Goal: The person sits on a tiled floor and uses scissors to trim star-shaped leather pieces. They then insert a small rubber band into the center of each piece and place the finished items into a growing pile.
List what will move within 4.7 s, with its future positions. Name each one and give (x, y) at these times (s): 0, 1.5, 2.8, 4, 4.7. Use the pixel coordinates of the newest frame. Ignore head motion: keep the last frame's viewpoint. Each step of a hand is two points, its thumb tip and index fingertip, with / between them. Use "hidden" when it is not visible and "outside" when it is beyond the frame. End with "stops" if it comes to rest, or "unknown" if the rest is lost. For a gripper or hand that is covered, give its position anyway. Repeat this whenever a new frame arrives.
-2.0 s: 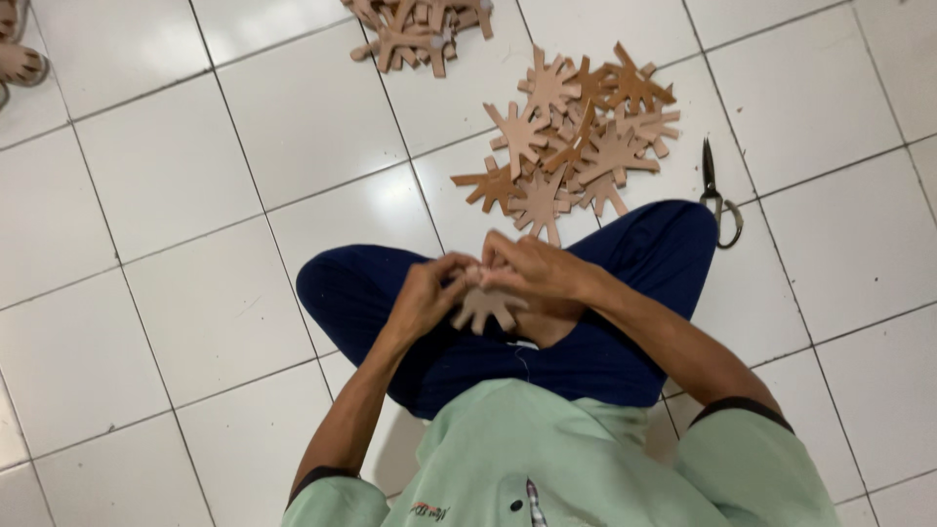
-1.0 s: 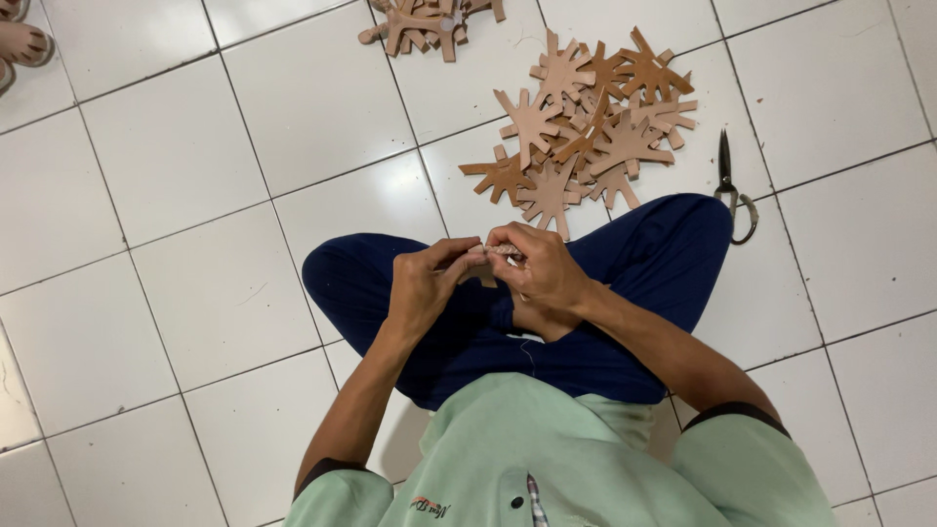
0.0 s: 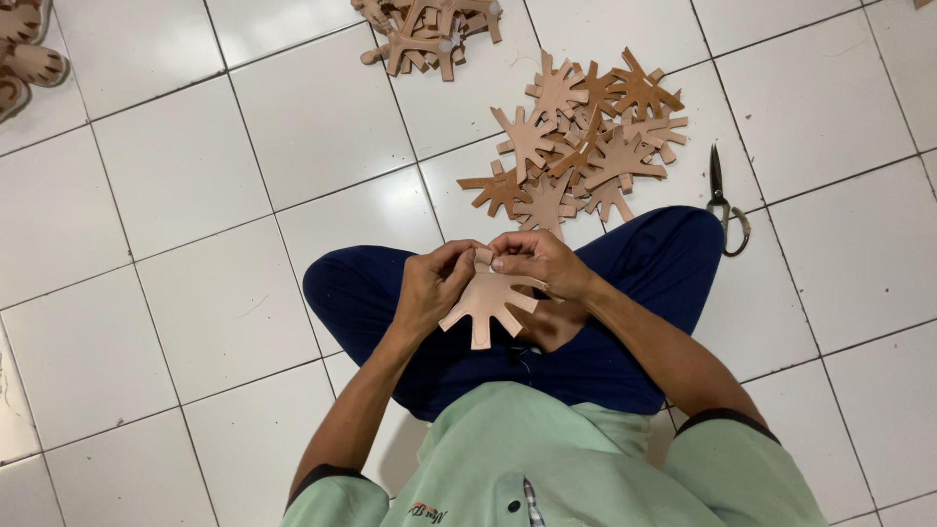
tan star-shaped leather piece: (486, 299) (475, 291) (469, 284) stops
left hand: (472, 254)/(480, 247) (458, 263)/(456, 249) (474, 260)/(473, 242) (465, 252)/(459, 245) (457, 255)/(454, 245)
right hand: (494, 264)/(485, 263) (485, 265)/(483, 256) (482, 259)/(479, 245) (470, 266)/(459, 237) (479, 259)/(480, 241)

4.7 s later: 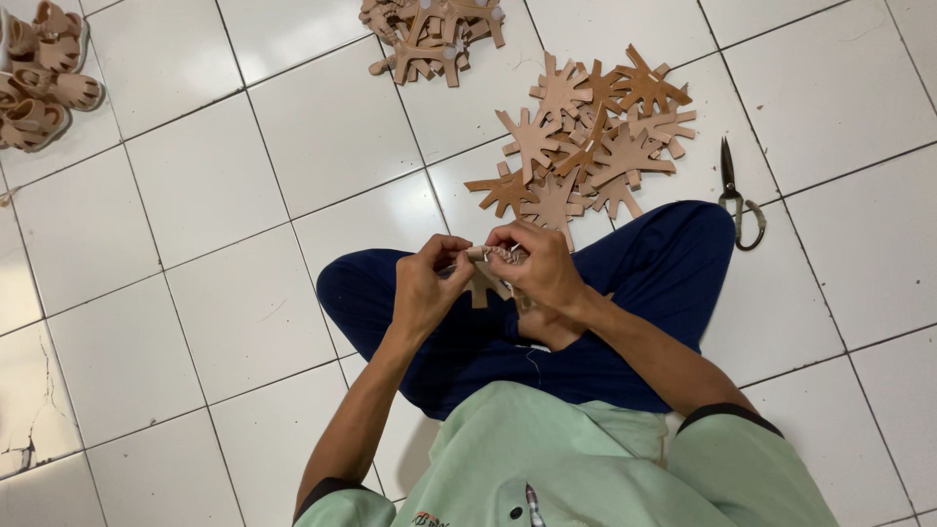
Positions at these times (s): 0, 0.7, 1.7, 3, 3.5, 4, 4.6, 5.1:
tan star-shaped leather piece: (482, 281) (482, 290) (491, 297) (499, 295) (488, 292) (497, 291) (482, 282) (487, 292)
tan leather strap piece: (499, 255) (499, 258) (500, 264) (508, 266) (468, 261) stops
left hand: (467, 256)/(465, 246) (467, 255)/(468, 247) (483, 263)/(480, 255) (480, 266)/(480, 260) (452, 251)/(451, 236) (485, 274)/(475, 238) (464, 251)/(464, 243) (455, 255)/(461, 246)
right hand: (489, 260)/(489, 242) (491, 261)/(490, 247) (494, 278)/(488, 256) (488, 276)/(490, 260) (482, 275)/(482, 249) (492, 262)/(484, 247) (493, 259)/(487, 239) (483, 267)/(478, 248)

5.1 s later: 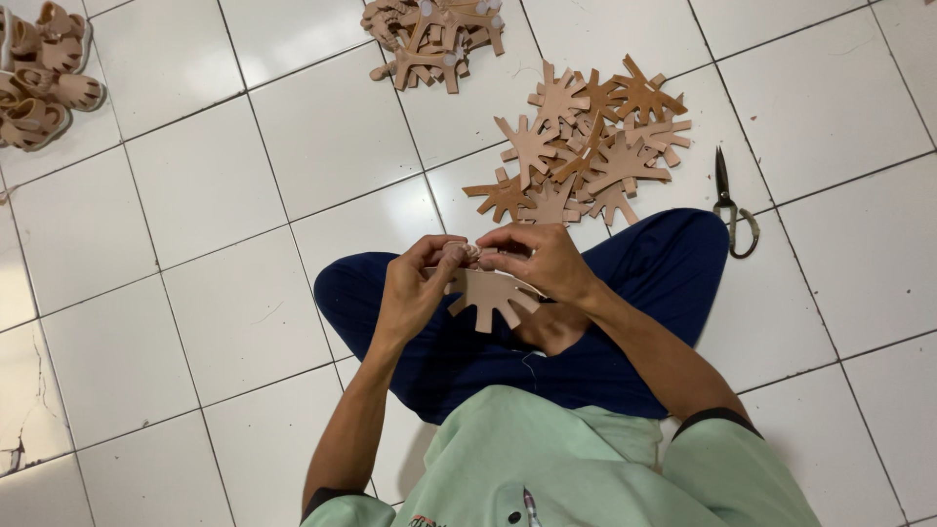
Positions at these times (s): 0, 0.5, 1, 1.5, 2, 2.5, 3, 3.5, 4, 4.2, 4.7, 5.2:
tan star-shaped leather piece: (488, 291) (485, 298) (534, 278) (502, 271) (499, 275) (462, 201) (352, 130) (330, 158) stops
tan leather strap piece: (468, 255) (474, 260) (489, 210) (480, 226) (479, 227) (483, 238) (383, 158) (355, 172) stops
tan leather strap piece: hidden hidden hidden hidden hidden hidden hidden hidden (480, 23) (500, 16) (523, 219) (469, 251)
left hand: (456, 254)/(461, 245) (445, 249)/(452, 230) (473, 223)/(479, 211) (486, 234)/(467, 194) (483, 247)/(462, 209) (469, 243)/(438, 220) (360, 149)/(360, 141) (366, 178)/(336, 172) (434, 167)/(432, 158) (449, 159)/(447, 152) (512, 210)/(511, 202) (466, 244)/(459, 246)
right hand: (483, 267)/(478, 248) (480, 264)/(476, 252) (550, 221)/(541, 210) (509, 237)/(510, 228) (498, 246)/(500, 234) (486, 230)/(479, 201) (530, 239)/(531, 225) (510, 119)/(513, 102) (476, 17)/outside (494, 0)/outside (510, 228)/(516, 202) (473, 258)/(472, 242)

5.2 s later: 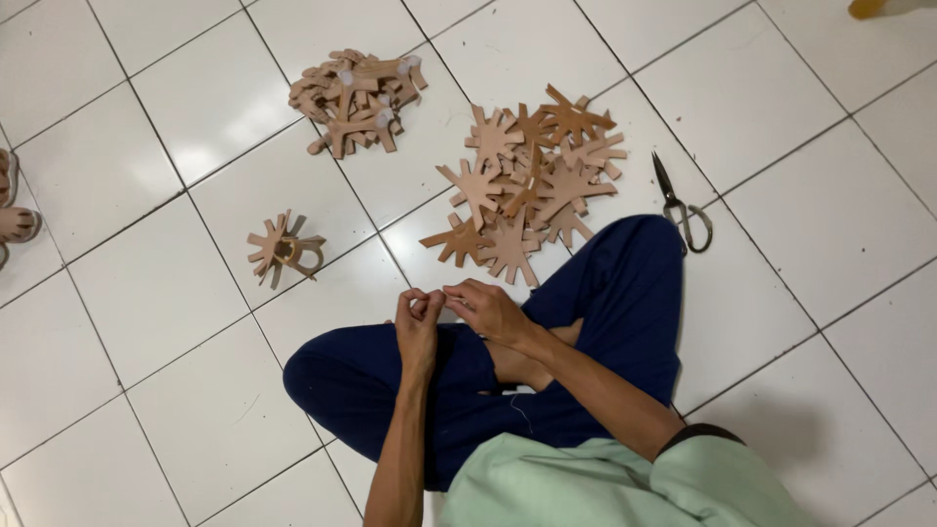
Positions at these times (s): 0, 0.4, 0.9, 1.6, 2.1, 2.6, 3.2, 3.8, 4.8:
tan star-shaped leather piece: (474, 187) (474, 187) (474, 187) (469, 189) (453, 251) (460, 313) (450, 312) (459, 324) (456, 311)
tan leather strap piece: (442, 299) (442, 280) (456, 266) (506, 290) (508, 283) (485, 288) (471, 290) stops
left hand: (438, 292)/(432, 295) (434, 275)/(424, 270) (446, 264)/(440, 249) (469, 189)/(439, 180) (431, 244)/(430, 229) (441, 283)/(441, 268) (443, 285)/(436, 270) (449, 299)/(444, 286) (443, 297)/(441, 283)
right hand: (447, 305)/(444, 290) (441, 286)/(440, 272) (451, 272)/(452, 256) (514, 226)/(507, 228) (503, 228)/(492, 230) (468, 275)/(460, 279) (459, 291)/(462, 271) (468, 296)/(468, 280) (461, 292)/(458, 275)

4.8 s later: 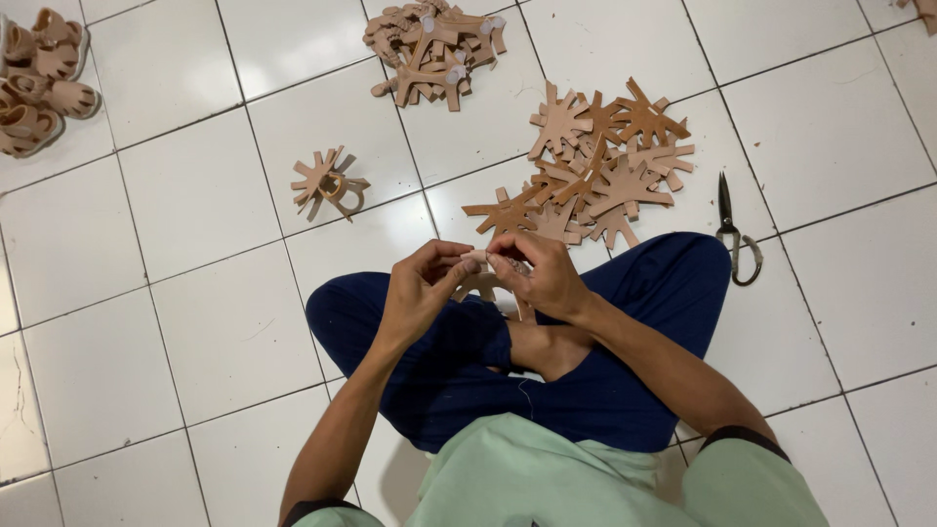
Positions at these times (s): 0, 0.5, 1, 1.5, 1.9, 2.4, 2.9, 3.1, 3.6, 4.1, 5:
tan star-shaped leather piece: (485, 283) (489, 305) (491, 300) (483, 301) (497, 325) (526, 286) (511, 293) (509, 294) (467, 213) (443, 237) (322, 177)
tan leather strap piece: (493, 265) (498, 279) (494, 270) (485, 263) (476, 274) (472, 231) (486, 252) (487, 250) (480, 262) (458, 280) (344, 186)
left hand: (470, 267)/(470, 254) (474, 273)/(474, 271) (469, 272)/(468, 253) (467, 263)/(464, 249) (500, 290)/(497, 246) (449, 235)/(474, 223) (485, 257)/(472, 220) (485, 263)/(472, 227) (458, 256)/(449, 241) (466, 266)/(457, 251) (386, 181)/(352, 184)
right hand: (488, 266)/(490, 249) (484, 281)/(483, 266) (489, 280)/(485, 250) (496, 272)/(487, 245) (498, 276)/(487, 271) (525, 251)/(513, 240) (504, 251)/(509, 244) (500, 256)/(504, 249) (493, 241)/(486, 218) (474, 268)/(466, 248) (456, 186)/(457, 190)

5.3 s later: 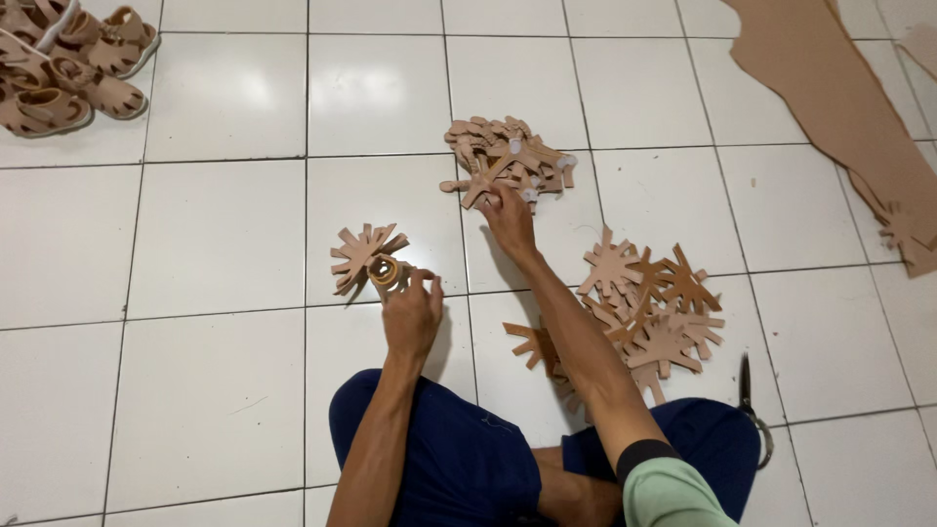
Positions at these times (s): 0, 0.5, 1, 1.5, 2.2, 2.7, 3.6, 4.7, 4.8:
tan leather strap piece: (489, 184) (486, 192) (523, 357) (539, 433) (579, 465) (600, 444) (596, 440) (606, 397) (621, 402)
brown and tan star-shaped leather piece: (537, 346) (537, 346) (537, 346) (537, 346) (537, 346) (524, 334) (453, 331) stops
left hand: (439, 278)/(429, 276) (461, 262)/(447, 250) (491, 358)/(489, 348) (513, 411)/(503, 383) (553, 362)/(541, 340) (514, 350)/(495, 329) (541, 273)/(543, 257) (809, 493)/(935, 503) outside
right hand: (471, 195)/(487, 173) (485, 228)/(474, 206) (485, 377)/(496, 346) (506, 417)/(509, 397) (577, 412)/(565, 402) (607, 388)/(595, 384) (597, 388)/(586, 385) (564, 378)/(555, 378) (575, 385)/(572, 379)

